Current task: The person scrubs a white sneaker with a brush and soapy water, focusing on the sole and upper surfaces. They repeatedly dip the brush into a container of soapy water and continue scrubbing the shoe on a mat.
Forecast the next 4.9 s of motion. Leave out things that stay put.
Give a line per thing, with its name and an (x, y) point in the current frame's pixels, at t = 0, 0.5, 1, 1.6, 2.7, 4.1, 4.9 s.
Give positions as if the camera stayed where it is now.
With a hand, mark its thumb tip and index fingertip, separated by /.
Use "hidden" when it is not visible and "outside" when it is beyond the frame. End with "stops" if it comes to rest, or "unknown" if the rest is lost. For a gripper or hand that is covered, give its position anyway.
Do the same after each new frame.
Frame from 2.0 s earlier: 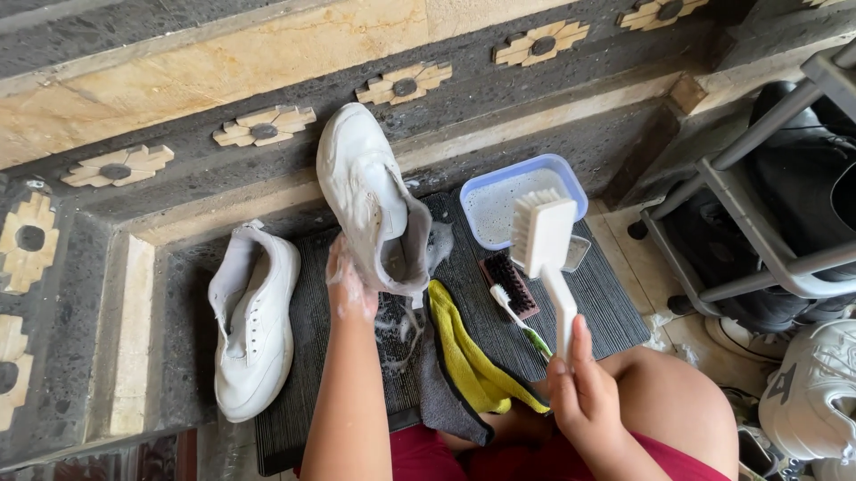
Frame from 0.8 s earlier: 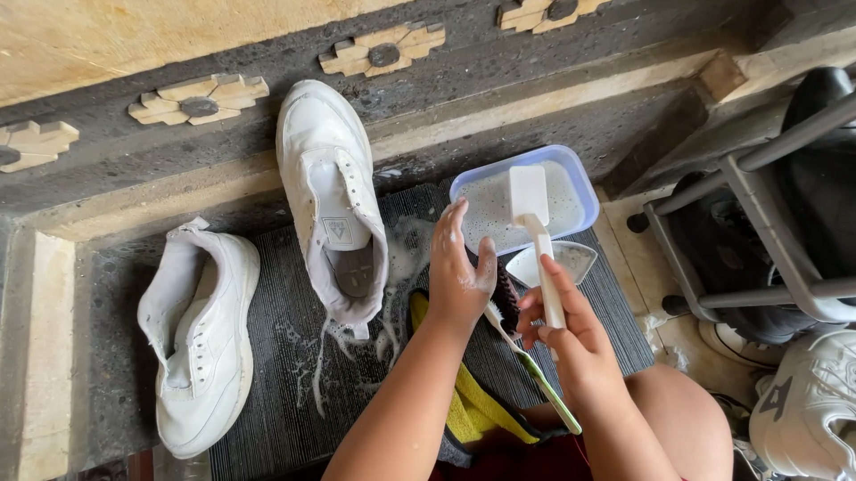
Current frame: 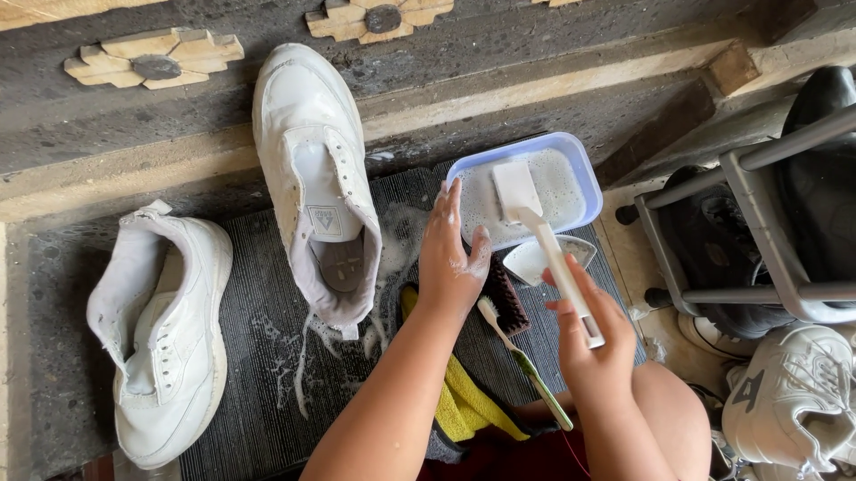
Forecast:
white long-handled scrub brush: (542, 234) (547, 235) (563, 234) (622, 220) (589, 234) (614, 220) (545, 226)
left hand: (483, 223)/(455, 180) (485, 223)/(457, 181) (482, 225)/(456, 182) (478, 228)/(455, 182) (466, 224)/(455, 181) (444, 212)/(435, 187) (490, 249)/(451, 193)
right hand: (564, 304)/(566, 260) (572, 302)/(572, 261) (609, 299)/(595, 259) (681, 316)/(657, 264) (612, 307)/(621, 266) (683, 282)/(652, 254) (547, 292)/(548, 285)

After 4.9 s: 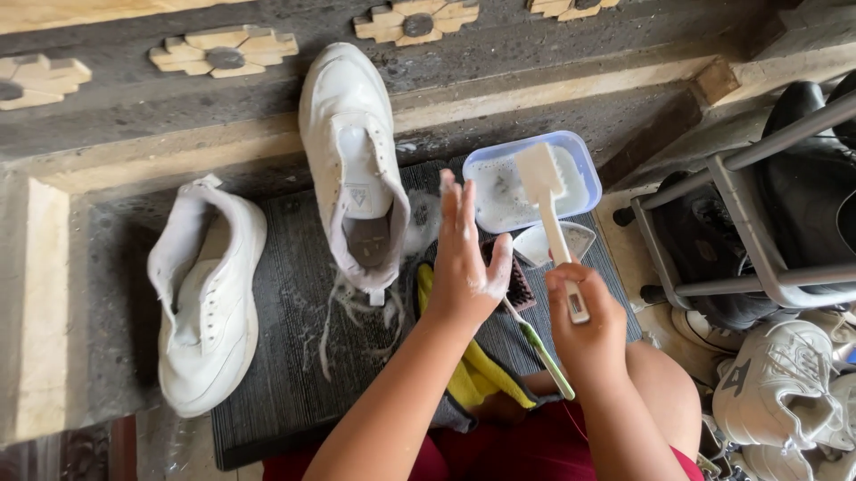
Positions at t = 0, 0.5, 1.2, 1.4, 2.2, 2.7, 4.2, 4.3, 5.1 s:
white sneaker: (354, 166) (354, 166) (362, 179) (367, 184) (324, 226) (291, 223) (335, 135) (345, 136) (351, 125)
white long-handled scrub brush: (550, 219) (517, 141) (401, 133) (417, 122) (403, 163) (443, 172) (435, 234) (440, 230) (415, 236)
left hand: (500, 236)/(466, 184) (408, 261)/(333, 226) (398, 233)/(354, 205) (395, 240)/(356, 210) (396, 253)/(342, 225) (283, 222)/(231, 159) (401, 216)/(320, 182) (382, 214)/(325, 175) (405, 233)/(337, 185)
right hand: (551, 280)/(552, 274) (557, 230)/(553, 208) (446, 202)/(446, 167) (447, 197)/(444, 162) (441, 233)/(437, 190) (482, 244)/(480, 208) (451, 301)/(452, 270) (458, 299)/(458, 266) (420, 318)/(435, 273)

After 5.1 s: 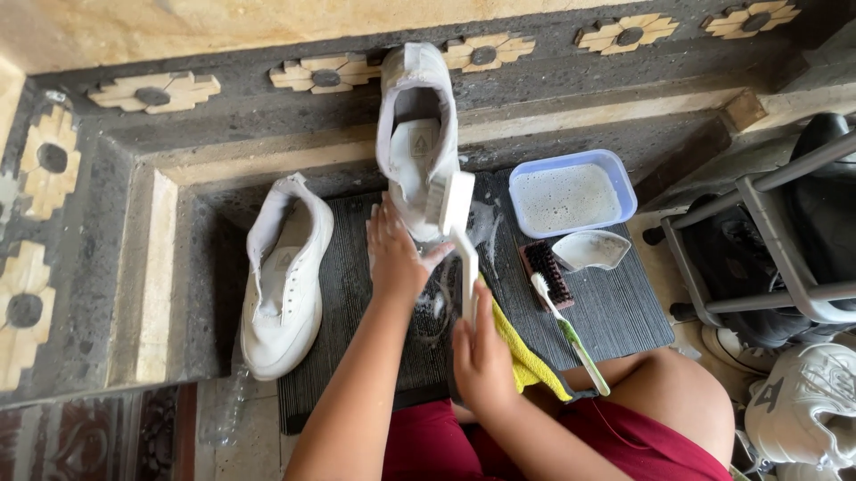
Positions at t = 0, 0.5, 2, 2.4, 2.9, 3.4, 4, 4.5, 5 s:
white sneaker: (417, 142) (407, 177) stops
white long-handled scrub brush: (465, 246) (418, 240) (443, 314) (480, 265) (489, 246) (501, 263) (624, 290) (623, 275) (594, 277)
left hand: (451, 245)/(391, 196) (430, 276)/(399, 222) (441, 271)/(390, 229) (445, 254)/(382, 224) (433, 252)/(381, 224) (431, 252)/(381, 223) (489, 273)/(430, 238) (501, 282)/(468, 246) (501, 279)/(465, 242)
right hand: (466, 324)/(483, 282) (444, 301)/(452, 261) (494, 353)/(486, 314) (498, 306)/(501, 269) (466, 308)/(480, 276) (475, 323)/(488, 286) (586, 342)/(607, 297) (604, 328)/(611, 286) (587, 310)/(602, 281)

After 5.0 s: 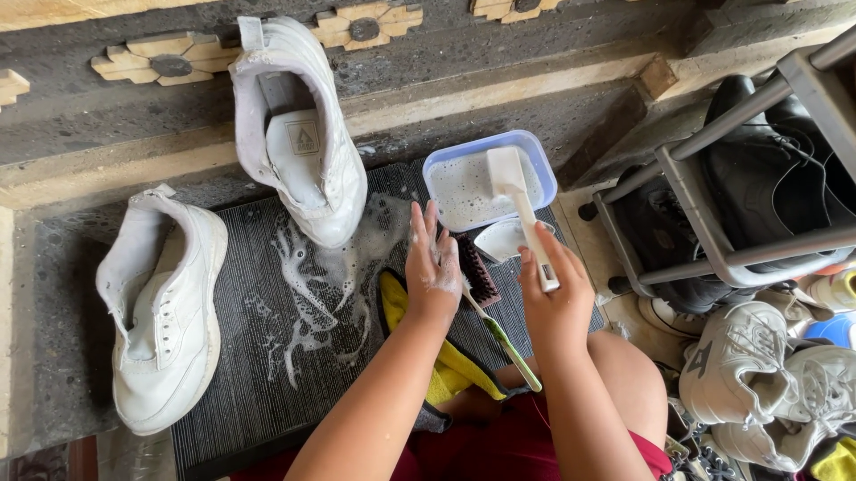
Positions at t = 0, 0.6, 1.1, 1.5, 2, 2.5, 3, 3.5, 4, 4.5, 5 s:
white long-handled scrub brush: (523, 208) (500, 212) (523, 198) (496, 211) (498, 244) (498, 244) (498, 244) (498, 244) (498, 244) (498, 244) (473, 263)
yellow and gray cloth: (449, 370) (449, 370) (449, 370) (449, 370) (412, 336) (456, 369) (594, 354) (555, 332) (546, 341) (550, 365) (550, 365)
left hand: (448, 237)/(408, 204) (444, 234)/(405, 202) (463, 240)/(420, 200) (456, 230)/(415, 192) (387, 270)/(363, 228) (415, 308)/(399, 250) (560, 330)/(539, 268) (522, 297)/(499, 247) (522, 291)/(498, 239) (454, 279)/(431, 242) (428, 296)/(405, 260)
right hand: (532, 256)/(543, 226) (530, 254)/(531, 224) (568, 239)/(569, 215) (493, 264)/(528, 226) (401, 327)/(433, 275) (480, 342)/(511, 286) (622, 317)/(640, 277) (523, 301)/(520, 264) (519, 306)/(505, 278) (475, 307)/(504, 259) (464, 285)/(476, 254)

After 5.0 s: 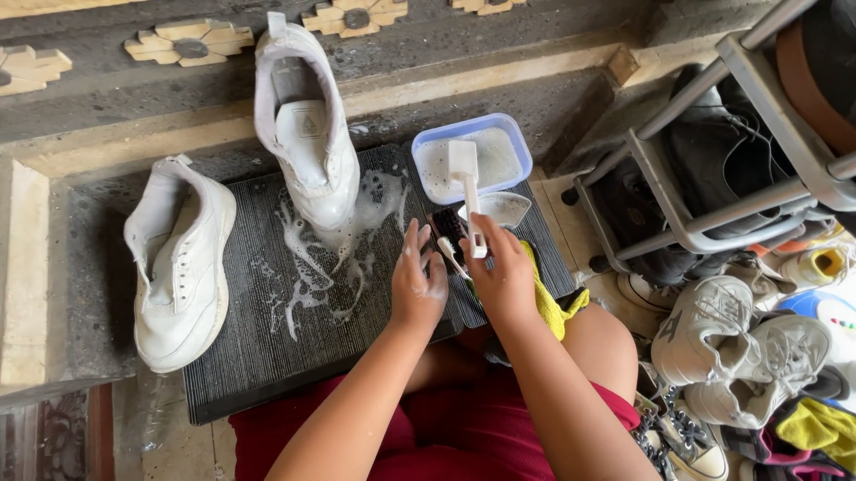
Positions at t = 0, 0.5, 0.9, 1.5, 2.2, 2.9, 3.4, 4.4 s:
white sneaker: (308, 128) (308, 128) (308, 128) (301, 148) (305, 141) stops
white long-handled scrub brush: (469, 192) (431, 199) (432, 197) (365, 151) (371, 167) (356, 139) (370, 196) (343, 235)
left hand: (431, 258)/(410, 222) (435, 258)/(409, 224) (411, 261)/(384, 226) (369, 227)/(292, 202) (371, 222)/(295, 203) (368, 221)/(288, 198) (371, 216)/(292, 200) (375, 222)/(292, 200)
right hand: (464, 243)/(474, 213) (468, 234)/(466, 204) (478, 234)/(478, 206) (458, 226)/(446, 199) (413, 245)/(416, 207) (407, 231)/(410, 183) (396, 279)/(411, 235) (370, 316)/(402, 260)

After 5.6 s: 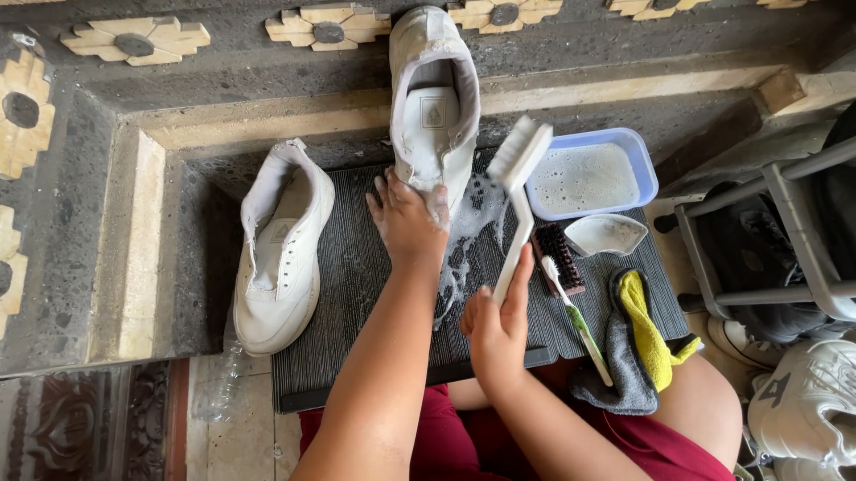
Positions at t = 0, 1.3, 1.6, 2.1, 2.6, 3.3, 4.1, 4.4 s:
white long-handled scrub brush: (522, 214) (511, 186) (511, 187) (486, 215) (499, 211) (454, 257) (469, 248) (471, 245)
left hand: (440, 194)/(392, 176) (432, 223)/(411, 187) (441, 220)/(406, 189) (434, 219)/(408, 189) (441, 211)/(409, 187) (423, 230)/(408, 188) (427, 226)/(408, 191) (431, 226)/(407, 195)
right hand: (483, 293)/(523, 247) (491, 262)/(521, 212) (494, 270)/(524, 214) (481, 288)/(510, 235) (465, 302)/(496, 249) (451, 338)/(470, 282) (505, 280)/(492, 268) (514, 274)/(499, 258)

